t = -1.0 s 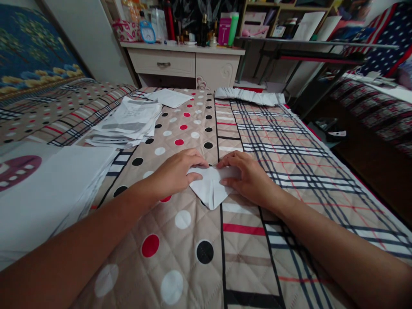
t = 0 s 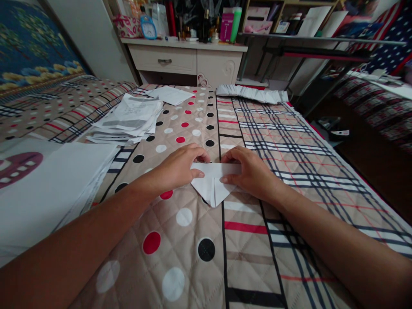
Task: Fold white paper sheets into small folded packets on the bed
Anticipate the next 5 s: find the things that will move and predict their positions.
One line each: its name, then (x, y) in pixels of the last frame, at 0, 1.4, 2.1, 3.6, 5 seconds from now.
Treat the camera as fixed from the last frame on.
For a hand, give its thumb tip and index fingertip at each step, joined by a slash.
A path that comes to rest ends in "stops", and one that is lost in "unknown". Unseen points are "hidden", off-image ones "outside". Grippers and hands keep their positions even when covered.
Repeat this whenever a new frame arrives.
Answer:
left hand: (201, 172)/(208, 164) (208, 169)/(207, 174) (205, 166)/(204, 171) (207, 185)/(204, 178) (197, 182)/(202, 186)
right hand: (224, 176)/(224, 164) (227, 175)/(219, 167) (221, 175)/(216, 174) (200, 199)/(216, 178) (223, 187)/(219, 191)

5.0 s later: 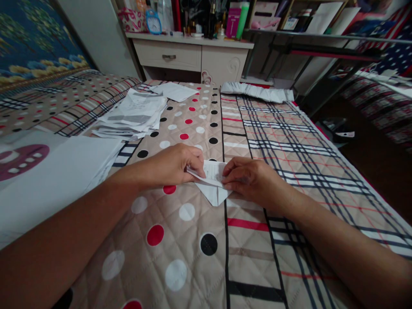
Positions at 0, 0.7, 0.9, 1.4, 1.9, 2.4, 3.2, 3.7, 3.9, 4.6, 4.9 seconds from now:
folded white paper sheet: (214, 181) (213, 179) (214, 179) (213, 178) (213, 178) (215, 177) (215, 162) (215, 165) (216, 168) (220, 157) (222, 157)
left hand: (200, 179)/(205, 182) (190, 170)/(190, 173) (191, 169)/(193, 169) (186, 168)/(193, 173) (191, 178)/(188, 180) (203, 174)/(192, 158) (212, 144)/(209, 139) (223, 159)/(217, 153) (223, 161)/(217, 154) (204, 149)/(203, 154) (205, 153)/(203, 155)
right hand: (226, 184)/(222, 188) (226, 180)/(224, 177) (227, 172)/(226, 179) (232, 177)/(225, 180) (233, 185)/(234, 187) (236, 186)/(241, 182) (222, 176)/(221, 160) (217, 181)/(214, 167) (214, 175)/(213, 169) (238, 161)/(240, 158) (240, 158)/(240, 156)

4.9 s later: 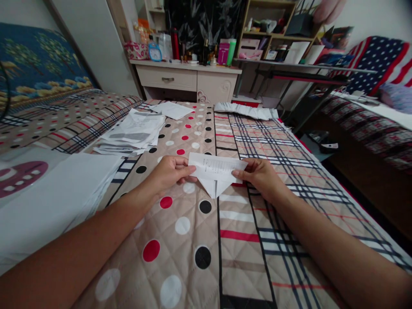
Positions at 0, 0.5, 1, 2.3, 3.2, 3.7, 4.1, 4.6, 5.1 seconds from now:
left hand: (199, 168)/(198, 169) (188, 166)/(194, 170) (203, 185)/(206, 183) (202, 173)/(199, 170) (200, 174)/(196, 171) (200, 175)/(196, 172) (200, 176)/(196, 173) (199, 175)/(196, 171) (197, 174)/(196, 168)
right hand: (230, 172)/(231, 170) (237, 174)/(232, 178) (232, 187)/(230, 189) (236, 174)/(240, 179) (235, 176)/(239, 178) (234, 175)/(239, 178) (235, 175)/(241, 179) (235, 175)/(242, 180) (235, 176)/(241, 175)

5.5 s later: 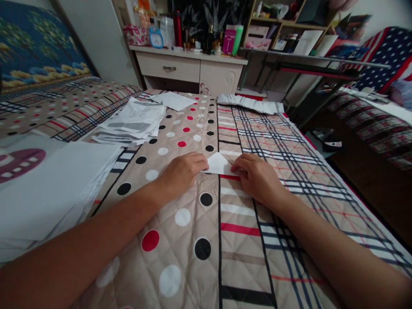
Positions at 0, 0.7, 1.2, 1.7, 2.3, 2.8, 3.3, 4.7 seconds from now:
folded white paper sheet: (218, 165) (219, 161) (220, 169) (216, 179) (218, 175) (214, 177) (218, 185) (220, 181)
left hand: (198, 169)/(208, 172) (203, 166)/(211, 163) (206, 157)/(208, 154) (219, 171)/(216, 170) (217, 166)/(215, 167) (215, 167)/(214, 167) (220, 175)/(217, 175) (214, 174)/(220, 177)
right hand: (243, 173)/(234, 173) (241, 167)/(233, 166) (235, 161)/(234, 165) (225, 173)/(226, 177) (228, 170)/(231, 165) (229, 169)/(233, 167) (226, 175)/(225, 176) (229, 179)/(227, 181)

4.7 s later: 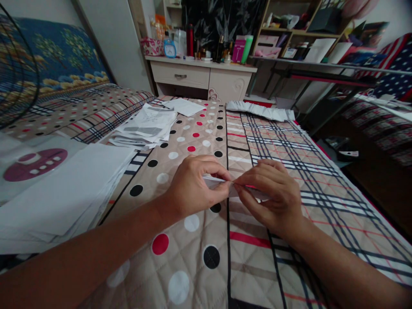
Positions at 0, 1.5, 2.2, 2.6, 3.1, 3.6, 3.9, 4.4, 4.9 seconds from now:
folded white paper sheet: (230, 189) (224, 190) (224, 188) (223, 190) (221, 189) (220, 186) (219, 185) (222, 194) (218, 200)
left hand: (224, 181)/(231, 184) (221, 175)/(215, 181) (210, 172)/(195, 181) (210, 173)/(195, 181) (209, 174)/(193, 182) (209, 172)/(196, 181) (212, 174)/(201, 180) (219, 180)/(215, 181) (221, 184)/(211, 187)
right hand: (239, 187)/(238, 189) (237, 178)/(238, 184) (237, 178)/(239, 184) (239, 179)/(238, 182) (238, 181)/(237, 184) (238, 181)/(238, 184) (236, 181)/(236, 184) (230, 181)/(229, 185) (222, 184)/(223, 189)

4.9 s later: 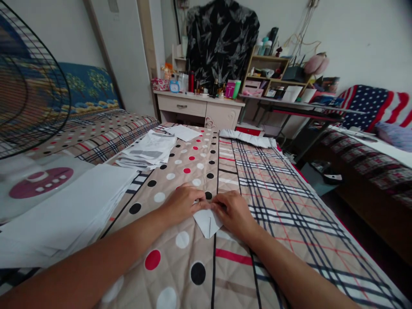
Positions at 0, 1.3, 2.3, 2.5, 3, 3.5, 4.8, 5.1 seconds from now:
folded white paper sheet: (208, 220) (212, 220) (213, 219) (211, 218) (210, 217) (218, 189) (217, 180) (214, 181)
left hand: (211, 204)/(202, 207) (199, 198)/(190, 207) (206, 202)/(204, 200) (233, 256)/(230, 210) (190, 238)/(196, 212) (210, 186)/(208, 193) (206, 176)/(205, 168) (219, 187)/(215, 171)
right hand: (211, 204)/(213, 209) (233, 208)/(238, 214) (214, 268)/(227, 215) (214, 267)/(226, 214) (230, 227)/(223, 211) (229, 188)/(233, 203) (231, 184)/(231, 179) (225, 188)/(222, 187)

